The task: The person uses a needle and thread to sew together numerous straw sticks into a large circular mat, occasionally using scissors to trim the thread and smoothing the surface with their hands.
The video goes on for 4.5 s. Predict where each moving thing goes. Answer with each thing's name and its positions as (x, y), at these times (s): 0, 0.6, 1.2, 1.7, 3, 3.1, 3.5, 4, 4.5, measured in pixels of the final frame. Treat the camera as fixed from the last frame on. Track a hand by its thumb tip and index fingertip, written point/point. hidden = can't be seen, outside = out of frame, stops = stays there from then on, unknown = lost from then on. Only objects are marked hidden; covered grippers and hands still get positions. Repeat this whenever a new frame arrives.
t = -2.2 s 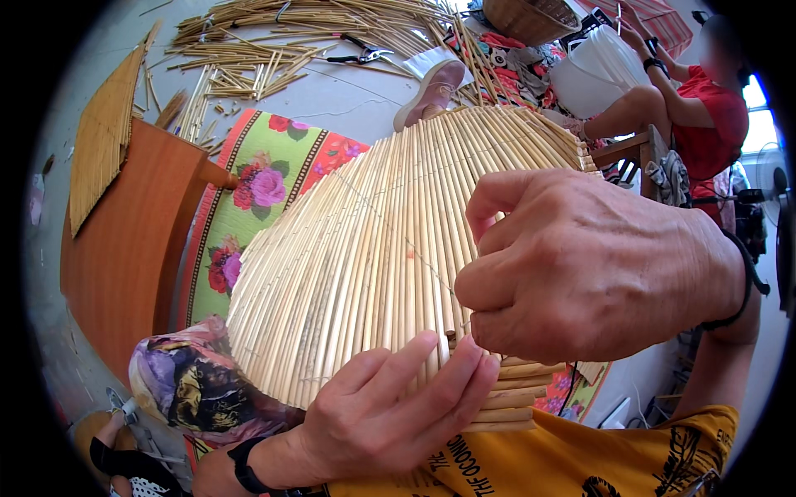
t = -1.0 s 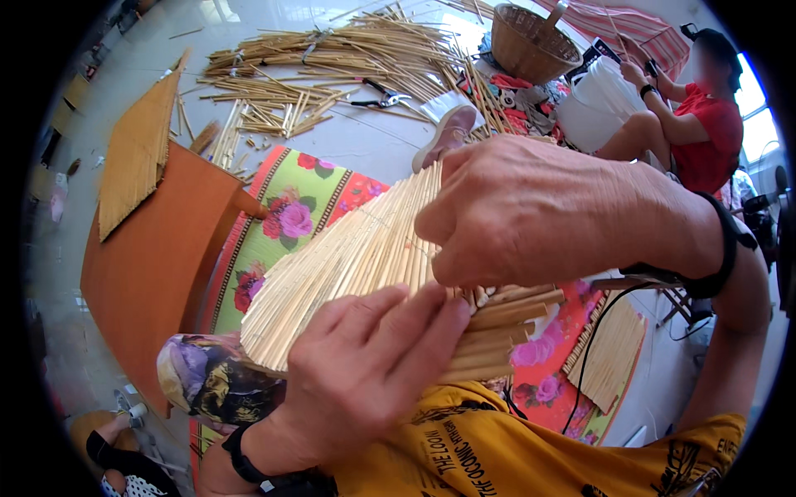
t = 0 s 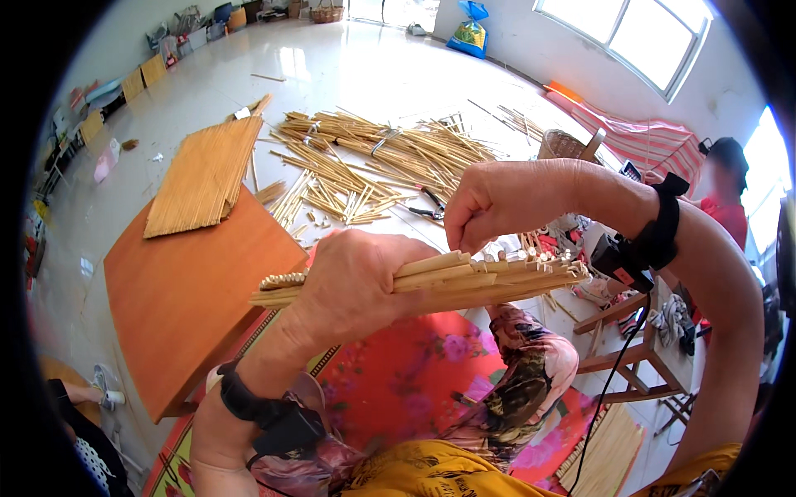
round straw mat: (423, 283) (400, 275) (370, 317) (357, 318) (363, 320) (362, 321) (364, 322) (359, 323) (358, 326)
left hand: (433, 293)/(431, 266) (409, 286)/(409, 258) (369, 324)/(355, 307) (366, 321)/(352, 302) (351, 322)/(364, 300) (348, 322)/(364, 300) (347, 323)/(367, 301) stops
right hand: (467, 256)/(459, 255) (441, 250)/(437, 251) (407, 293)/(405, 289) (411, 287)/(408, 280) (412, 281)/(399, 295) (410, 288)/(399, 299) (408, 282)/(396, 296) (411, 288)/(409, 291) (404, 300)/(400, 301)

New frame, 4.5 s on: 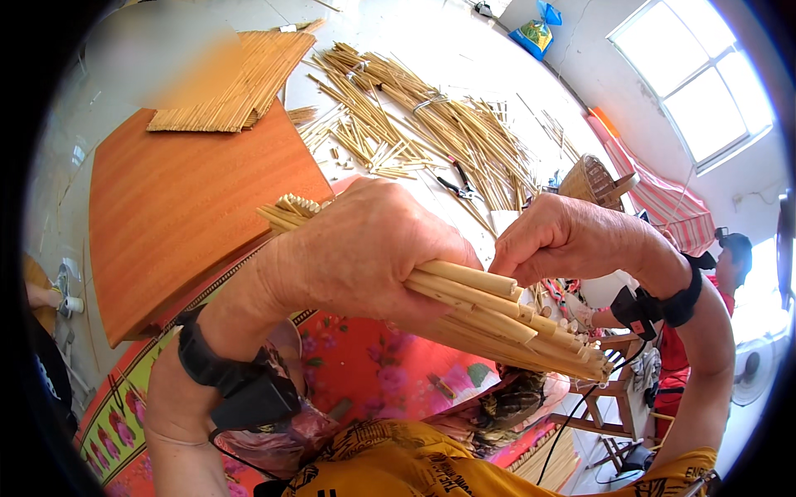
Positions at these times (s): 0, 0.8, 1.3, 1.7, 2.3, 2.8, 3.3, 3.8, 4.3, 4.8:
round straw mat: (442, 308) (441, 310) (446, 307) (470, 283) (483, 358) (504, 350) (510, 344) (509, 338) stops
needle with white thread: hidden hidden (454, 317) (467, 366) (475, 404) (480, 425) (525, 408) hidden hidden hidden
left hand: (428, 306)/(470, 284) (434, 308)/(464, 282) (439, 300)/(452, 272) (467, 290)/(473, 251) (470, 411)/(491, 389) (482, 401)/(501, 375) (466, 402)/(501, 376) (481, 397)/(499, 379) stops
right hand: (504, 293)/(488, 291) (498, 288)/(494, 286) (489, 272)/(453, 240) (611, 346)/(594, 338) (485, 405)/(481, 388) (466, 424)/(465, 424) (543, 411)/(537, 408) (492, 420)/(499, 390) (473, 409)/(475, 391) (495, 408)/(488, 403)

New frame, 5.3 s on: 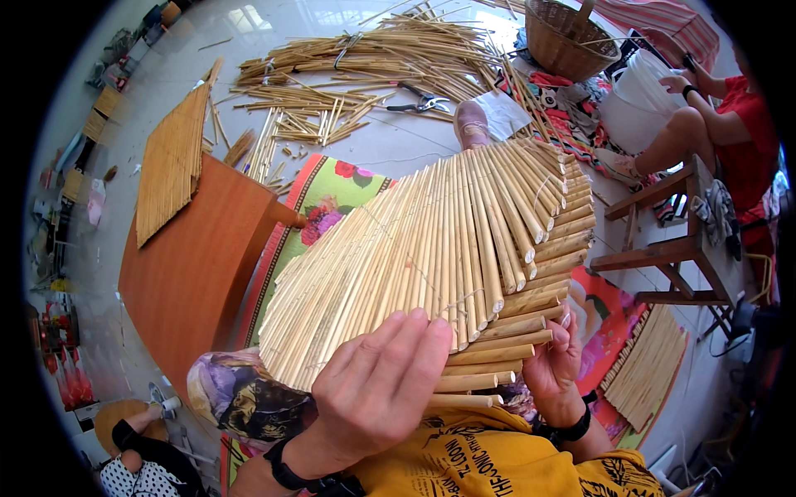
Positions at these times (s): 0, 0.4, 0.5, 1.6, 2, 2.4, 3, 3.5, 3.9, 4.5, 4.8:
round straw mat: (425, 263) (428, 258) (429, 257) (423, 164) (291, 193) (298, 215) (255, 271) (263, 247) (268, 236) (276, 227) (281, 225)
needle with white thread: hidden hidden hidden (489, 335) (353, 294) (319, 334) (310, 364) (230, 339) (310, 288) (282, 321) (286, 308)
left hand: (429, 354)/(435, 323) (432, 349)/(442, 322) (431, 349)/(440, 322) (338, 250)/(327, 217) (208, 281)/(203, 264) (246, 356)/(228, 332) (234, 361)/(223, 348) (247, 359)/(223, 338) (253, 359)/(232, 345) (267, 363)/(239, 346) (270, 360)/(246, 344)
right hand: (573, 308)/(565, 326) (553, 311)/(547, 329) (555, 309)/(549, 326) (493, 340)/(491, 342) (369, 304)/(372, 296) (335, 342)/(331, 335) (326, 368)/(317, 363) (285, 353)/(227, 323) (301, 303)/(295, 286) (298, 314)/(292, 309) (297, 307)/(290, 299)

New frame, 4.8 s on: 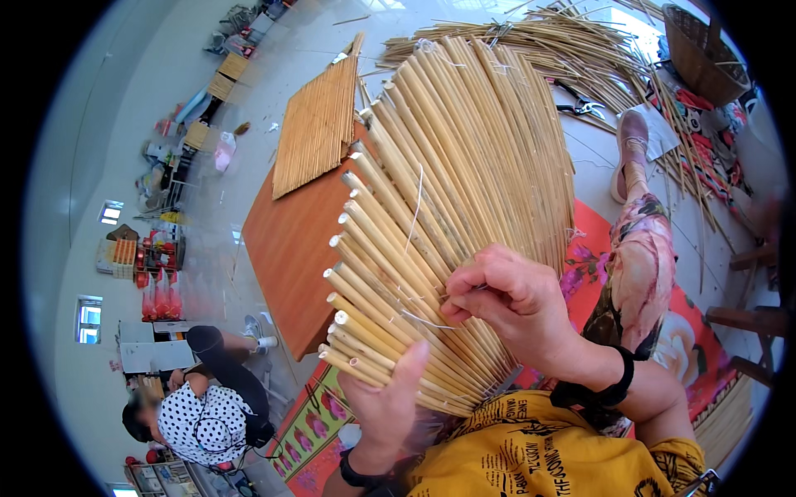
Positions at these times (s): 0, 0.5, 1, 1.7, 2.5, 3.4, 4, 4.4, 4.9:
round straw mat: (458, 217) (458, 217) (479, 208) (494, 203) (521, 205) (634, 333) (641, 327) stops
needle with white thread: (450, 298) (457, 319) (447, 316) (473, 325) (504, 335) hidden hidden hidden hidden
left hand: (419, 342)/(397, 322) (422, 343)/(397, 325) (442, 348)/(421, 331) (457, 348)/(437, 330) (485, 354)/(466, 331) (569, 457)/(595, 433) (580, 450)/(612, 442) (569, 449)/(607, 443) (569, 450)/(606, 443)
right hand: (460, 299)/(457, 291) (470, 313)/(481, 313) (470, 325)/(468, 316) (506, 339)/(501, 333) (539, 352)/(531, 346) (622, 440)/(615, 434) (626, 445)/(632, 421) (631, 446)/(647, 413) (639, 448)/(664, 398)

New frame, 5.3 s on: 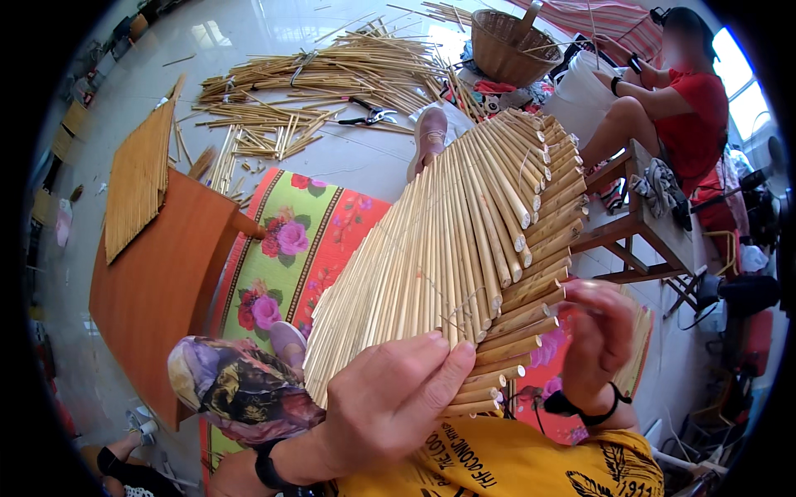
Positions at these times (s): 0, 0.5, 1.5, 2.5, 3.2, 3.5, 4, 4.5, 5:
needle with white thread: hidden (472, 350) (425, 298) hidden (417, 327) (430, 310) (439, 323) (438, 323) (406, 287)
green thread snips: hidden hidden hidden hidden hidden (626, 176) (479, 317) (470, 321) (460, 271)
left hand: (448, 399)/(463, 354) (460, 357)/(464, 336) (412, 323)/(417, 297) (422, 324)/(414, 325) (404, 333)/(397, 328) (414, 316)/(404, 313) (426, 328)/(418, 322) (429, 323)/(420, 317) (397, 308)/(389, 291)
right hand: (580, 328)/(580, 299) (531, 314)/(519, 309) (512, 322)/(505, 310) (544, 240)/(526, 241) (472, 297)/(472, 297) (619, 180)/(609, 167) (519, 333)/(538, 303) (490, 333)/(513, 304) (474, 293)/(507, 259)

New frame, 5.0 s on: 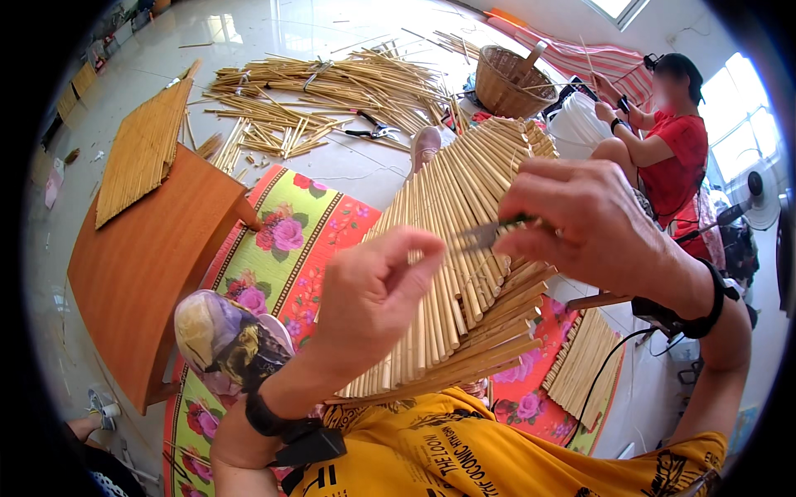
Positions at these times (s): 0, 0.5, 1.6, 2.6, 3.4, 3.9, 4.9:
round straw mat: (448, 255) (448, 255) (448, 255) (431, 257) (423, 208) (158, 178) (163, 277)
needle with white thread: (445, 248) hidden hidden hidden hidden (133, 395) (184, 406)
green thread snips: (498, 229) (297, 285) (353, 73) hidden hidden hidden hidden
left hand: (436, 266)/(430, 252) (292, 311)/(311, 293) (179, 396)/(184, 396) (318, 361)/(322, 378) (274, 325)/(273, 350) (85, 342)/(97, 350) (159, 389)/(167, 398)
right hand: (508, 245)/(532, 222) (354, 333)/(312, 273) (344, 226)/(304, 161) (542, 195)/(512, 201) (598, 234)/(580, 213) (340, 126)/(321, 128) (257, 264)/(268, 269)

